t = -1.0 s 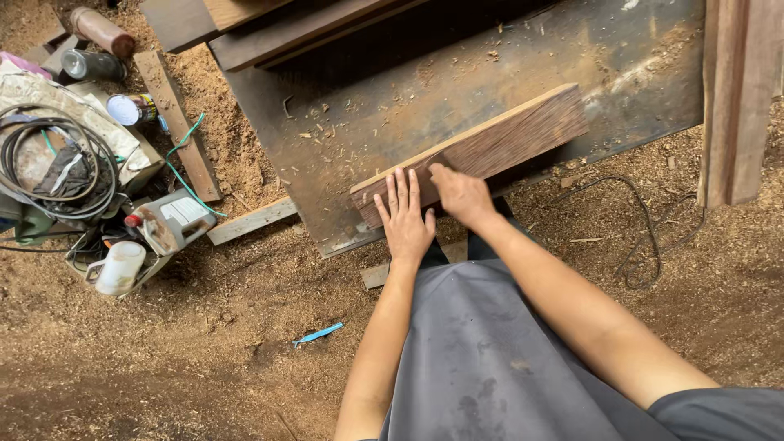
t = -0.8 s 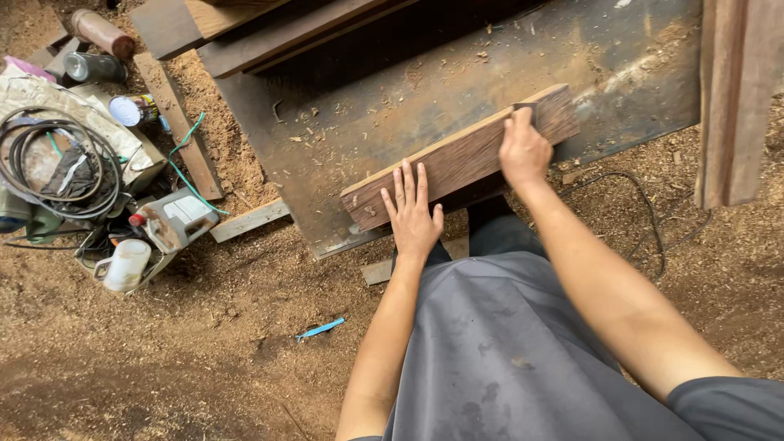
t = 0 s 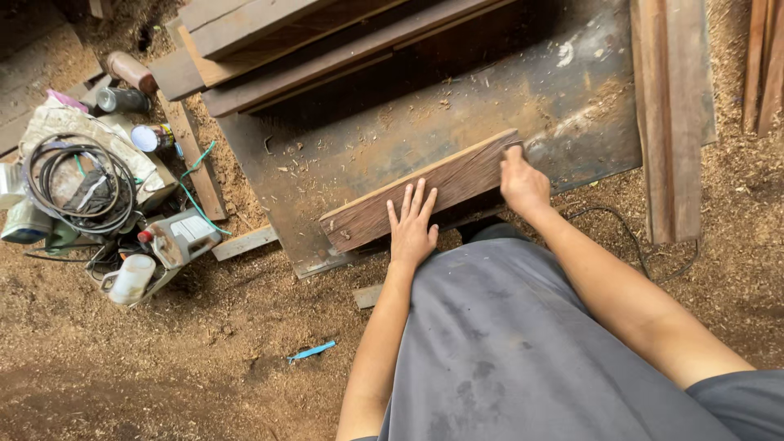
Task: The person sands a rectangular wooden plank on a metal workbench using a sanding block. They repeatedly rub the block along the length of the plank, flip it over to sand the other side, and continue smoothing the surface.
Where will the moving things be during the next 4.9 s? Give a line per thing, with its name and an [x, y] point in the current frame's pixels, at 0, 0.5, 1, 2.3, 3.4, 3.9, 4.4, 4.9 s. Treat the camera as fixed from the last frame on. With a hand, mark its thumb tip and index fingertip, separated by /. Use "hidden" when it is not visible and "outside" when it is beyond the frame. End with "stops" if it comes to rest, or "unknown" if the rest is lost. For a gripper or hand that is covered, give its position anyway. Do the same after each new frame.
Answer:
short wide reddish-brown plank: [423, 191] [426, 190] [428, 190] [421, 196] [422, 203] [436, 212] [587, 174] [643, 140]
curled piece of sandpaper: [512, 149] [517, 138] [448, 163] [481, 179] [410, 137] stops
left hand: [433, 229]/[434, 188] [433, 216]/[429, 190] [428, 218]/[423, 187] [456, 211]/[453, 158] [413, 228]/[403, 182] [416, 233]/[433, 186] [581, 159]/[641, 151] [636, 127]/[699, 126]
right hand: [500, 164]/[506, 160] [500, 153]/[507, 146] [451, 174]/[452, 167] [481, 195]/[480, 188] [443, 225]/[416, 177] [448, 238]/[450, 189] [574, 200]/[638, 170] [622, 164]/[695, 144]

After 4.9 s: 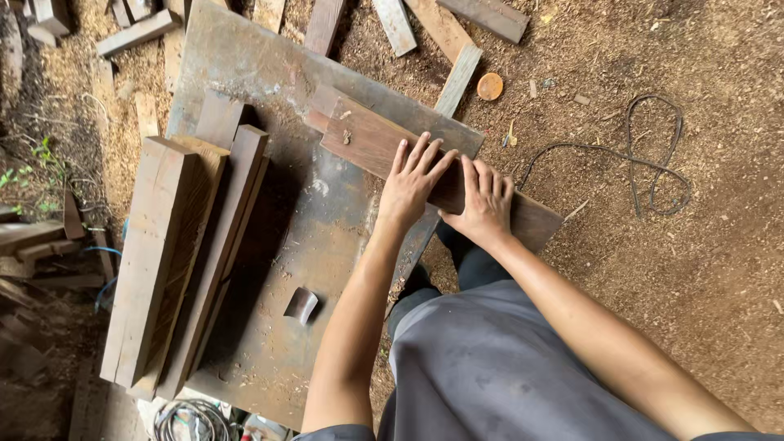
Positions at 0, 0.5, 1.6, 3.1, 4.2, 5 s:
short wide reddish-brown plank: [441, 175] [424, 164] stops
long narrow gray-brown plank: [146, 260] [146, 260] [146, 260] [206, 314] [358, 332] [344, 332]
left hand: [418, 187]/[453, 149] [383, 214]/[356, 178] [204, 366]/[168, 366] [221, 333]/[172, 332] [373, 350]/[341, 335] [347, 352]/[327, 342]
right hand: [440, 214]/[467, 157] [404, 212]/[386, 176] [203, 362]/[174, 356] [217, 321]/[173, 321] [376, 338]/[342, 325] [343, 334]/[327, 316]

